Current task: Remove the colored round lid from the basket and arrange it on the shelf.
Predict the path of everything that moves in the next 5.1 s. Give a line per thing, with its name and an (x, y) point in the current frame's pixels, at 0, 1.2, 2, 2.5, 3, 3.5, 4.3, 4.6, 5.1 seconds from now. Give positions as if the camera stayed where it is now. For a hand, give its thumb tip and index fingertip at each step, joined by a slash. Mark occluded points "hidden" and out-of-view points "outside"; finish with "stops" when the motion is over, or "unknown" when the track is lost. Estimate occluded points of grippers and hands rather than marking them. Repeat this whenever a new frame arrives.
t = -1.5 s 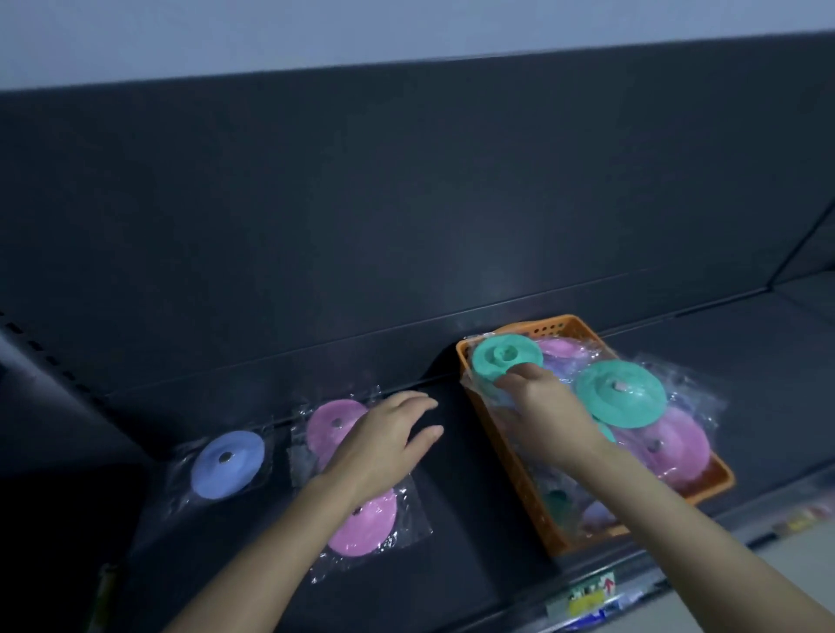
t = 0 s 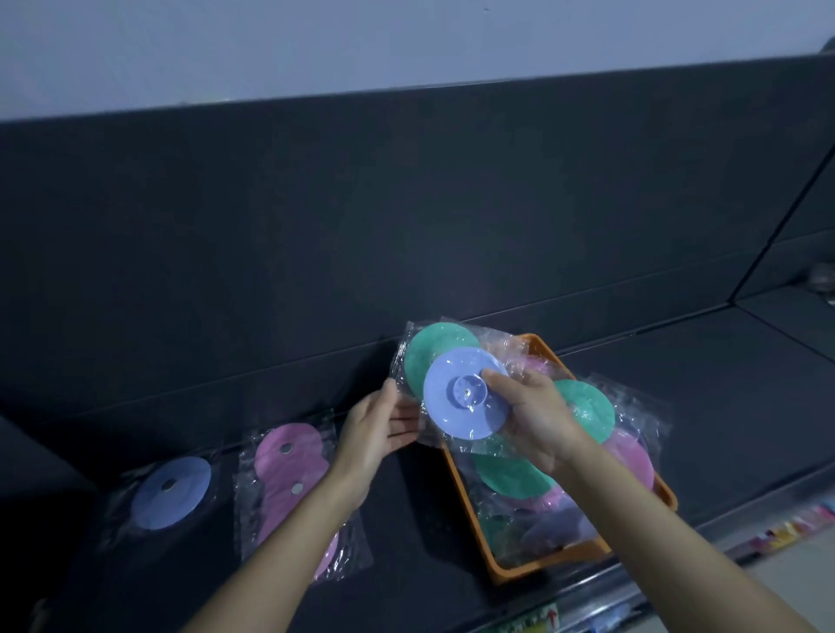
green lid in clear bag: (437, 355) (370, 407) (424, 403) (390, 421) stops
blue lid in clear bag: (466, 392) (325, 437) (300, 438) (244, 466) (164, 523) (159, 543) stops
left hand: (395, 383)/(415, 401) (296, 450)/(300, 438) (279, 457)/(278, 440) (214, 484)/(213, 469) (125, 547)/(126, 530) (156, 556)/(130, 505) (263, 553)/(246, 494) (256, 540)/(238, 491) (280, 524)/(266, 475)
right hand: (479, 375)/(469, 376) (390, 413)/(391, 416) (459, 389)/(454, 392) (411, 425)/(419, 393) (262, 520)/(271, 466) (243, 545)/(254, 482) (289, 574)/(300, 484) (291, 581)/(301, 489) (348, 505)/(354, 466)

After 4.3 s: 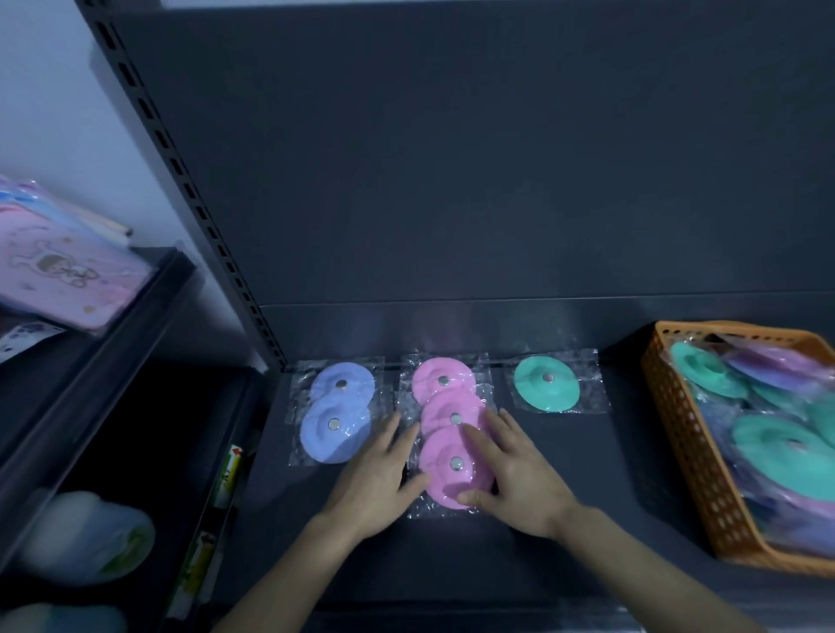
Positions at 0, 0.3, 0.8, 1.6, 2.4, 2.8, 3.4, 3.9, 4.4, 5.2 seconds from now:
green lid in clear bag: (788, 456) (788, 456) (788, 456) (788, 456) (799, 458) (789, 435) (723, 369) (771, 348) (632, 323) (582, 386)
green lid in clear bag: (825, 415) (825, 415) (825, 415) (825, 415) outside outside outside (776, 412) (650, 368) (595, 437)
left hand: (428, 468)/(414, 412) (422, 455)/(405, 408) (452, 449)/(441, 400) (648, 457)/(642, 398) (823, 508)/(754, 389) (776, 438)/(760, 404) (691, 338)/(707, 343) (772, 380)/(766, 369) (603, 356)/(617, 346) (551, 418)/(559, 406)
right hand: (455, 495)/(463, 417) (452, 500)/(462, 422) (516, 451)/(519, 416) (785, 454)/(771, 432) outside outside outside (773, 377)/(812, 377) (739, 398)/(726, 376) (745, 365)/(726, 367)

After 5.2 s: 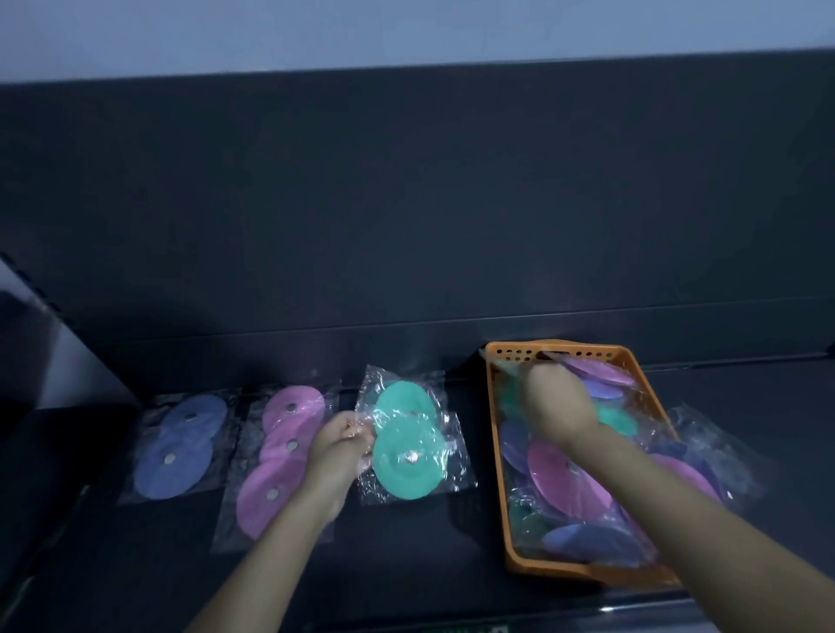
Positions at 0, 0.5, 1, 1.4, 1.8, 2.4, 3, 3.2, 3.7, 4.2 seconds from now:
green lid in clear bag: (404, 407) (402, 418) (399, 429) stops
green lid in clear bag: (410, 457) (397, 488) (390, 461) (402, 464) (406, 460) (398, 460) (406, 468) stops
green lid in clear bag: (509, 373) (400, 440) (421, 486) (411, 518) (407, 515) (409, 515) (407, 522) (401, 526) (406, 532) (406, 532)
left hand: (369, 440)/(374, 428) (357, 440)/(359, 432) (349, 442)/(346, 429) (367, 461)/(339, 430) (377, 469)/(358, 428) (364, 447)/(364, 461) (357, 471)/(351, 444) (375, 478)/(358, 448) (386, 461)/(375, 426) (531, 453)/(532, 412)
right hand: (537, 380)/(527, 383) (438, 445)/(427, 447) (468, 489)/(452, 473) (460, 507)/(461, 516) (437, 480)/(465, 448) (449, 456)/(439, 432) (455, 473)/(455, 450) (461, 480)/(457, 460) (436, 481)/(432, 431) (638, 451)/(632, 419)

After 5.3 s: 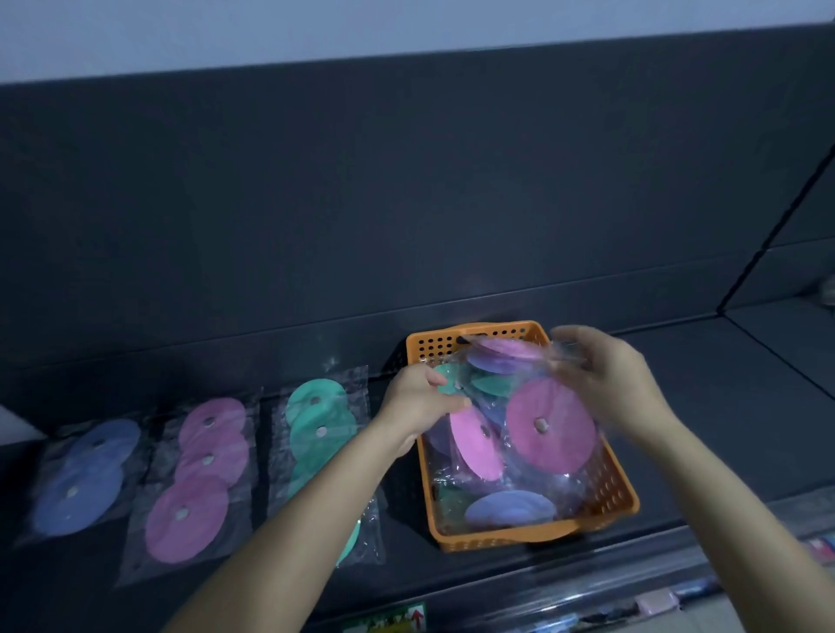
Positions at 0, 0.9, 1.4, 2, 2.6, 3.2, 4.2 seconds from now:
pink lid in clear bag: (185, 517) (185, 517) (185, 517) (185, 517) (185, 517) (185, 517) (190, 467)
pink lid in clear bag: (476, 440) (419, 389) (367, 369) (257, 427) (175, 524) (188, 506) (196, 511)
pink lid in clear bag: (549, 424) (519, 353) (385, 413) (261, 477) (150, 605) (167, 581) (158, 583)
left hand: (467, 401)/(449, 380) (399, 405)/(388, 384) (342, 393)/(353, 382) (217, 454)/(230, 453) (149, 570)/(130, 572) (167, 543)/(148, 510) (161, 469)/(163, 454)
right hand: (550, 361)/(548, 334) (573, 354)/(569, 362) (449, 411)/(430, 395) (330, 462)/(306, 452) (183, 573)/(201, 512) (207, 539)/(209, 497) (247, 446)/(234, 446)

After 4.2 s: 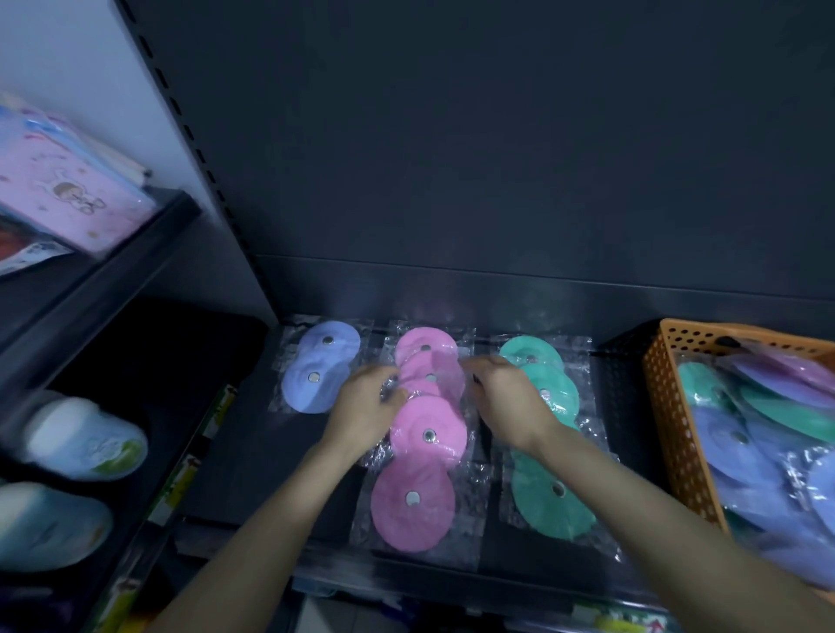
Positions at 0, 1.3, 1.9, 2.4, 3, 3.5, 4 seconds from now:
blue lid in clear bag: (733, 448) (733, 448) (733, 448) (733, 448) (739, 449) (773, 444) (746, 354)
blue lid in clear bag: (823, 493) (823, 493) (823, 493) (823, 493) (807, 495) outside (754, 429)
left hand: (402, 385)/(400, 370) (392, 363)/(386, 360) (462, 362)/(460, 343) (667, 401)/(667, 366) (753, 482)/(723, 399) (783, 455)/(750, 411) (721, 357)/(724, 361)
right hand: (484, 389)/(467, 384) (478, 351)/(469, 342) (541, 365)/(539, 343) (764, 441)/(769, 403) (821, 532)/outside outside outside/(832, 423)

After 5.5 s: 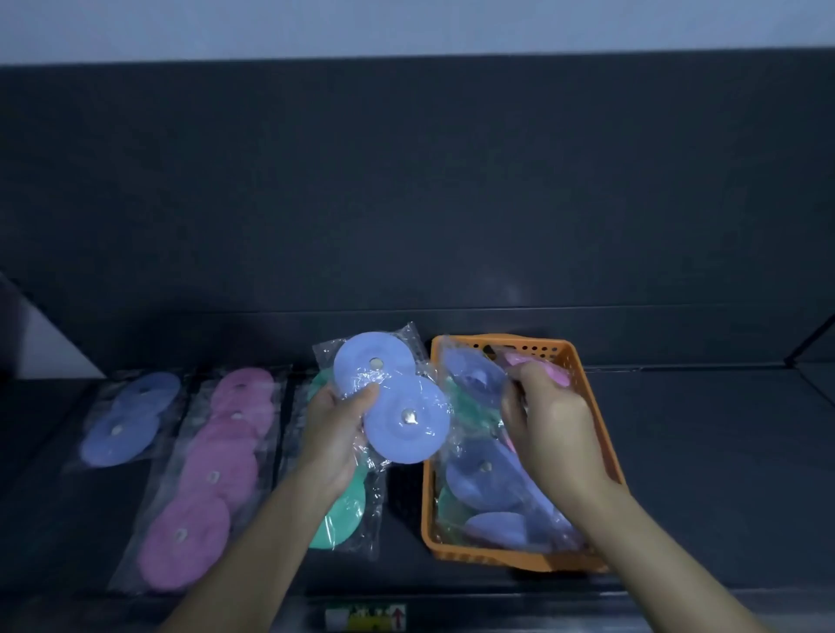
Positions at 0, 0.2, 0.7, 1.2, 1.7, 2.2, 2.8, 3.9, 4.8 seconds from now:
blue lid in clear bag: (119, 435) (119, 435) (119, 435) (119, 435) (119, 435) (119, 435) (113, 423) (98, 418) (98, 418)
blue lid in clear bag: (373, 365) (352, 363) (212, 383) (73, 428) (64, 464) (87, 459) (81, 458) (70, 455) (61, 457)
blue lid in clear bag: (407, 418) (385, 426) (232, 432) (57, 499) (29, 535) (53, 529) (42, 527) (42, 527) (38, 549)
blue lid in clear bag: (475, 373) (396, 401) (257, 424) (105, 481) (71, 526) (90, 513) (93, 513) (86, 514) (72, 521)
left hand: (379, 389)/(381, 377) (354, 384)/(357, 378) (224, 403)/(230, 398) (73, 448)/(87, 438) (52, 476)/(67, 478) (59, 466)/(48, 486) (67, 441)/(70, 446) (60, 447)/(52, 454) (35, 490)/(25, 499)
right hand: (512, 386)/(514, 394) (433, 426)/(418, 409) (221, 470)/(236, 423) (67, 534)/(78, 435) (43, 563)/(40, 483) (56, 548)/(61, 471) (53, 551)/(63, 475) (42, 557)/(45, 484) (36, 582)/(38, 477)

